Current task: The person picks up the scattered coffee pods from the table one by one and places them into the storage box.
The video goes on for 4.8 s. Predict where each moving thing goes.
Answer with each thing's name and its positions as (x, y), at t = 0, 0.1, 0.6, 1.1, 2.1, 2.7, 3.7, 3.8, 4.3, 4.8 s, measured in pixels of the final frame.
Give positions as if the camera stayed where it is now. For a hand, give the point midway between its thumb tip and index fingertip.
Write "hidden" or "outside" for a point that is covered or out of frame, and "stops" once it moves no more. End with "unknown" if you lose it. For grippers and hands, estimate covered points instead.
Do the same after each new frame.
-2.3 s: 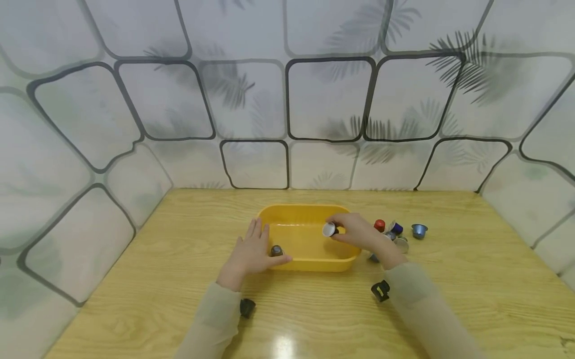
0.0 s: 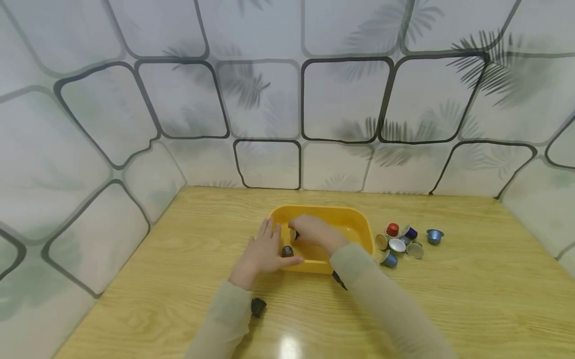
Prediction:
right hand: (293, 234) (291, 235) (291, 238) (291, 238) (291, 236) (293, 235) (294, 226) (294, 226) (301, 225) (309, 232)

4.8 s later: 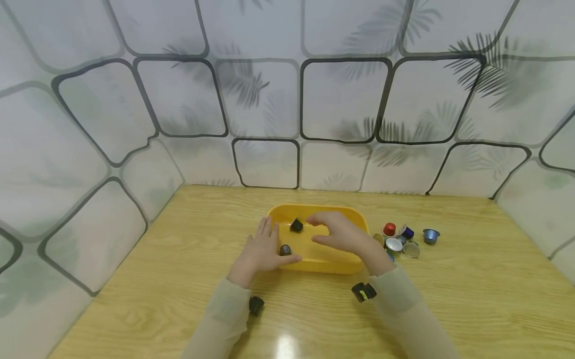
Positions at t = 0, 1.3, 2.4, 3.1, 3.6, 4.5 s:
right hand: (308, 231) (355, 233) (384, 223) (398, 222) (399, 225) (403, 234)

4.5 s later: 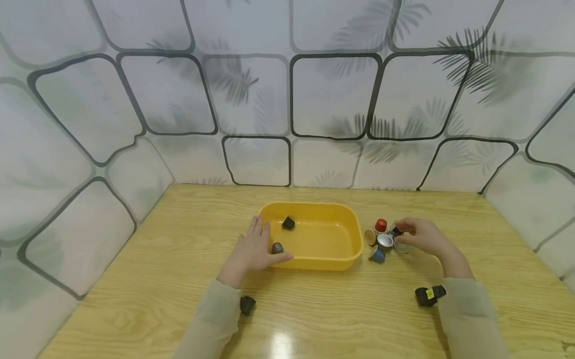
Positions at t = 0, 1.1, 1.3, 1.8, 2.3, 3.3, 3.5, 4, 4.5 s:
green coffee pod: (402, 246) (401, 244) (402, 244) (402, 244) (402, 245) (401, 234) (401, 232) (400, 229) (395, 229)
right hand: (394, 230) (395, 241) (395, 241) (397, 243) (399, 244) (398, 232) (398, 229) (397, 228) (390, 227)

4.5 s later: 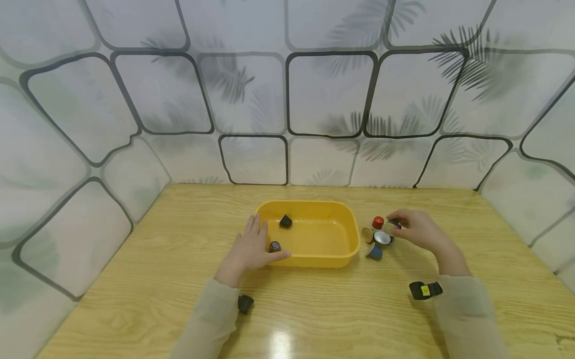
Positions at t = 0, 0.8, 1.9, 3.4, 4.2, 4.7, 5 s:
green coffee pod: (392, 226) (380, 225) (337, 218) (288, 227) hidden hidden hidden
right hand: (387, 224) (377, 223) (333, 219) (286, 228) (284, 236) stops

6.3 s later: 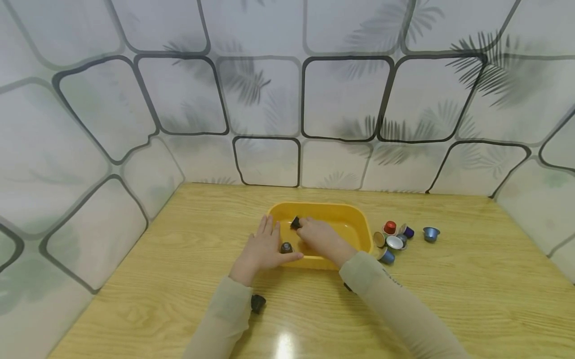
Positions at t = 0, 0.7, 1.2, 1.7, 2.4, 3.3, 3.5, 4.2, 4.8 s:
right hand: (303, 238) (303, 240) (302, 238) (301, 231) (313, 227) (362, 225) (370, 226) (379, 230) (383, 238)

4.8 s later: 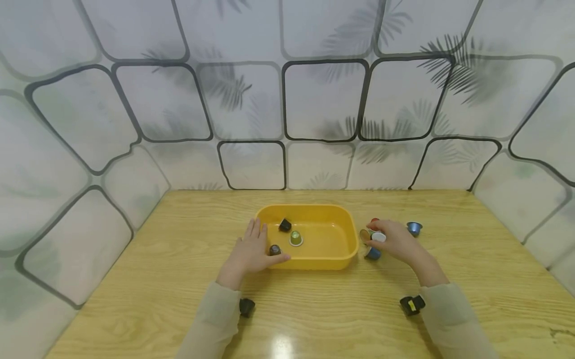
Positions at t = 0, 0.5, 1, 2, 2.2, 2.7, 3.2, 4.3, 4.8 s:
right hand: (366, 234) (367, 237) (368, 242) (370, 244) (369, 243) (365, 247) (367, 252) (369, 259) (368, 246)

